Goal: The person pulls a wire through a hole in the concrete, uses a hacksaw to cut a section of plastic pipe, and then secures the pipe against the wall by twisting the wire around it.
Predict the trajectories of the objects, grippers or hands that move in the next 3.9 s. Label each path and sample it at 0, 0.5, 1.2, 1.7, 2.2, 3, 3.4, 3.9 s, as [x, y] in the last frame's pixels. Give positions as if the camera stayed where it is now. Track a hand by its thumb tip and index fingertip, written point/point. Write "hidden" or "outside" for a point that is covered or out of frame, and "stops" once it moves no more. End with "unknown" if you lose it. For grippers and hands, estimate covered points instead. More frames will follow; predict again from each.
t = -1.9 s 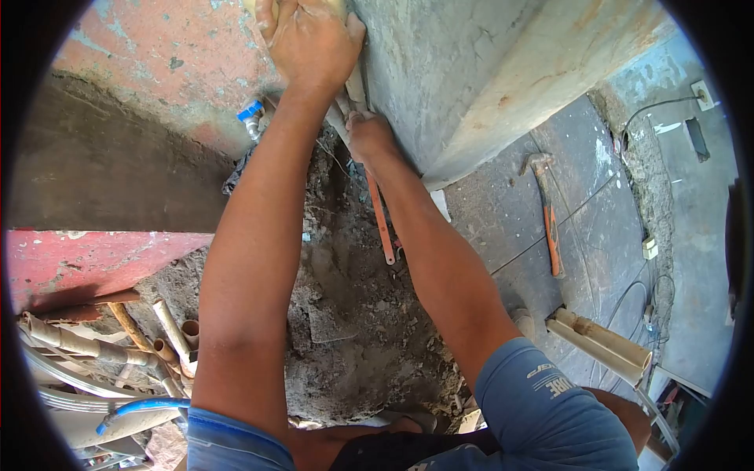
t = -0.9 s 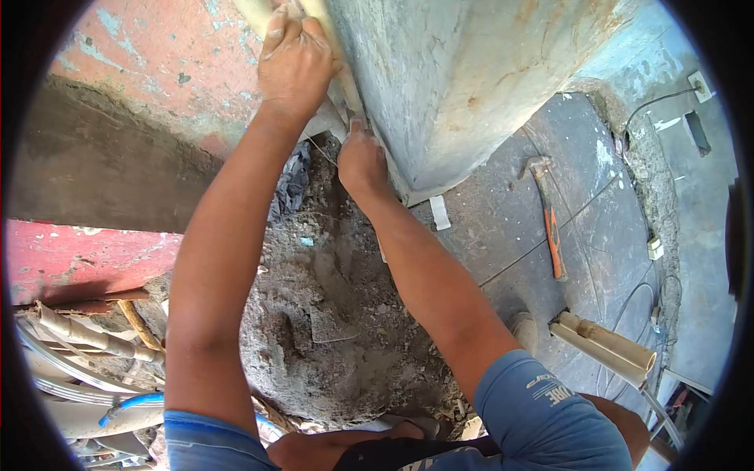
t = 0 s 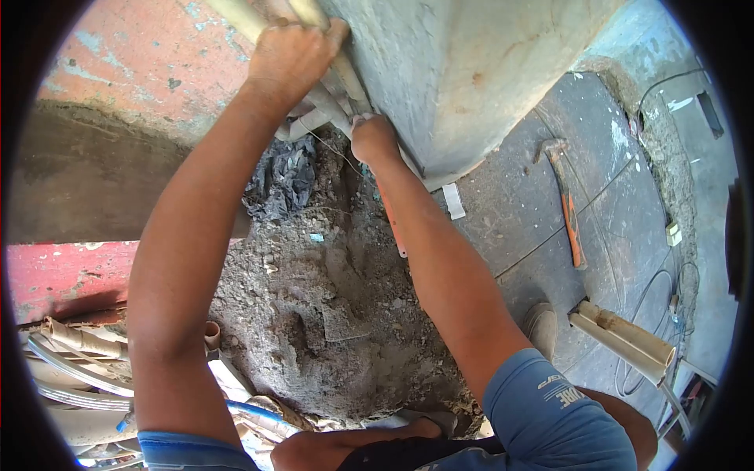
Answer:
orange hacksaw blade: [382, 192] [394, 193] [392, 191] [395, 203] [391, 201] [526, 233] stops
left hand: [314, 43]/[323, 26] [321, 50]/[328, 27] [327, 53]/[331, 31] [320, 49]/[330, 26] [319, 49]/[331, 26] [301, 36]/[305, 21] unknown
right hand: [353, 116]/[354, 124] [358, 123]/[361, 130] [362, 131]/[361, 139] [353, 121]/[355, 126] [358, 117]/[358, 127] [530, 217]/[533, 211] unknown

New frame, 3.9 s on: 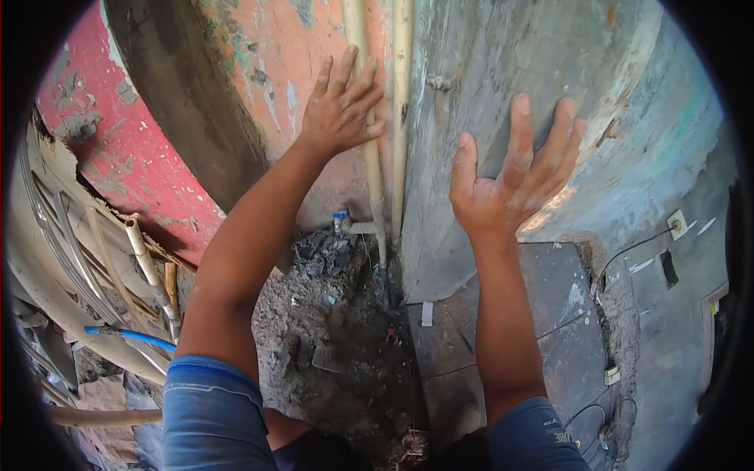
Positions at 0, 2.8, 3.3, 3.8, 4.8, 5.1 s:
orange hacksaw blade: [474, 354] [474, 354] [474, 354] [470, 348] [469, 341] [449, 350]

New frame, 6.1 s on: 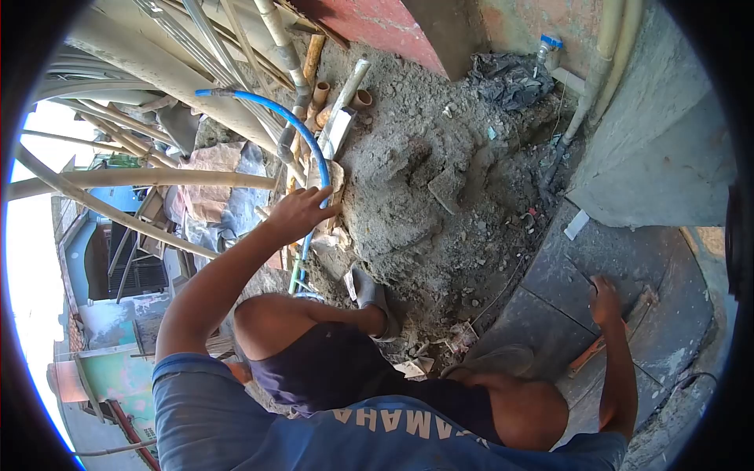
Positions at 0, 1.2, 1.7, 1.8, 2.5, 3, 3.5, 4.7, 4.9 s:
orange hacksaw blade: [594, 285] [622, 284] stops
thin metal wire: hidden [474, 218] [541, 228] [550, 228] [519, 273] [447, 207] hidden [488, 227] [444, 204]
left hand: [316, 212]/[330, 201] [471, 206]/[468, 201] [536, 225]/[538, 224] [539, 231]/[544, 229] [497, 264]/[491, 268] [473, 235]/[469, 241] [408, 257]/[405, 262] [464, 223]/[458, 230] [409, 217]/[409, 222]
right hand: [594, 286]/[595, 277] [622, 284]/[625, 274] [574, 251]/[585, 225] [562, 244]/[566, 218] [546, 288]/[541, 282] [561, 282]/[568, 270] [506, 298]/[504, 292] [532, 253]/[534, 251] [544, 250]/[544, 247]

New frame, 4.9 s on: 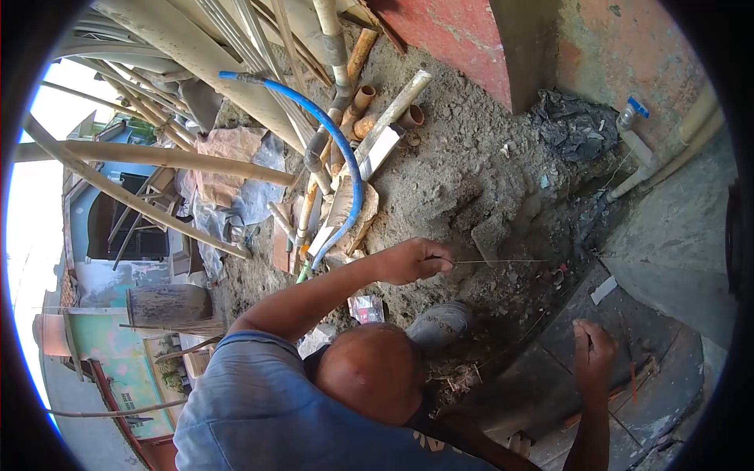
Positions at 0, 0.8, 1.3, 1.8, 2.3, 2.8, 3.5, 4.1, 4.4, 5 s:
thin metal wire: [489, 261] [472, 279] [442, 267] [415, 255] hidden hidden hidden [395, 205] [560, 248] [571, 294]
left hand: [449, 271]/[447, 273] [433, 189]/[472, 210] [314, 161]/[338, 199] [339, 192]/[380, 215] [283, 197]/[281, 190] [301, 204]/[299, 204] [280, 210]/[280, 209] [359, 155]/[369, 165] [540, 190]/[544, 201] unknown
right hand: [579, 329]/[579, 325] [507, 325]/[501, 314] [501, 348]/[496, 338] [530, 355]/[526, 353] [565, 323]/[566, 327] [576, 334]/[580, 342] [600, 355]/[603, 354] [406, 236]/[408, 220] [553, 278]/[557, 265] [545, 365]/[559, 354]

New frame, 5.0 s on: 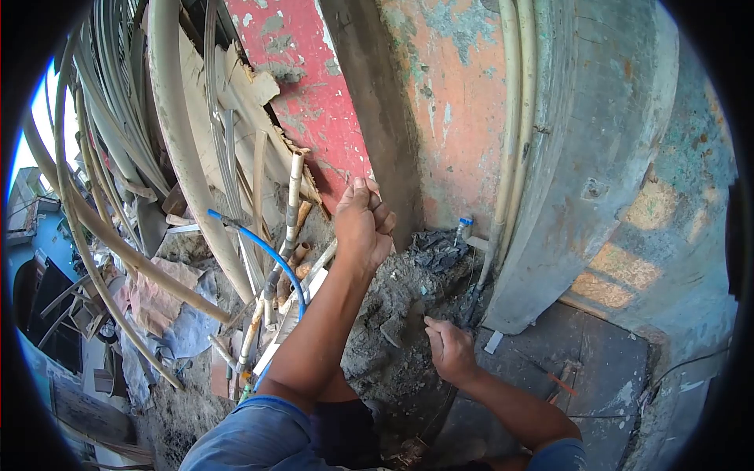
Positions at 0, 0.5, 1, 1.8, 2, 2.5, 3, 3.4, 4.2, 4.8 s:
thin metal wire: [405, 277] [396, 272] [424, 264] [439, 272] [433, 257] [419, 248] [434, 255] [430, 262] [393, 279] [419, 232]
left hand: [357, 178]/[373, 185] [360, 188]/[371, 198] [413, 219]/[429, 221] [436, 265]/[457, 246] [424, 240]/[439, 224] [405, 213]/[416, 207] [412, 217]/[421, 223] [400, 210]/[412, 211] [353, 192]/[369, 192] [361, 190]/[381, 188]
right hand: [427, 331]/[430, 321] [419, 336]/[414, 327] [433, 305]/[424, 306] [450, 298]/[429, 311] [451, 301]/[432, 313] [440, 300]/[421, 311] [468, 281]/[463, 285] [446, 305]/[448, 305] [429, 339]/[423, 345] [462, 289]/[453, 290]

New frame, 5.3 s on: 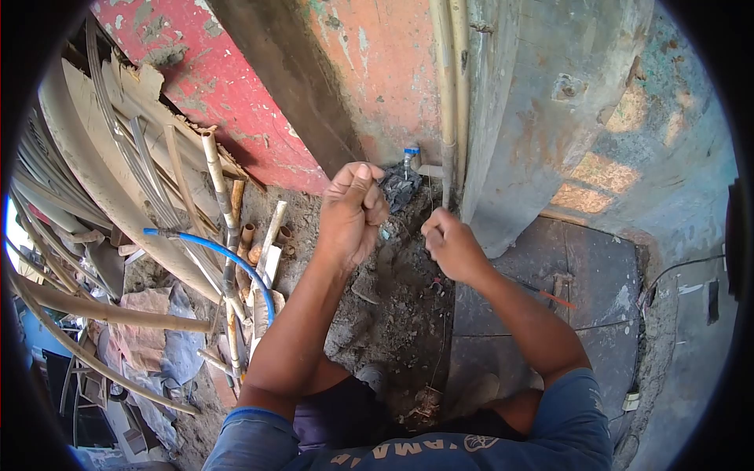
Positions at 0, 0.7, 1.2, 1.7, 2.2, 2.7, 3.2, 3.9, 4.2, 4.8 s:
thin metal wire: [398, 197] [368, 226] [367, 189] [381, 187] [379, 190] [413, 254] [430, 236] [453, 220] [465, 214] [442, 222]
left hand: [363, 166]/[378, 169] [327, 158]/[341, 162] [299, 155]/[310, 157] [297, 160]/[304, 161] [292, 161]/[299, 162] [373, 199]/[381, 199] [413, 180]/[417, 176] [449, 161]/[444, 158] [454, 161]/[463, 169] [438, 154]/[439, 163]
right hand: [427, 230]/[430, 234] [407, 282]/[417, 282] [457, 218]/[460, 230] [483, 213]/[483, 219] [470, 227]/[465, 223] [459, 315]/[451, 300] [441, 296]/[440, 288] [449, 277]/[457, 264] [445, 273]/[453, 260] [444, 286]/[449, 269]

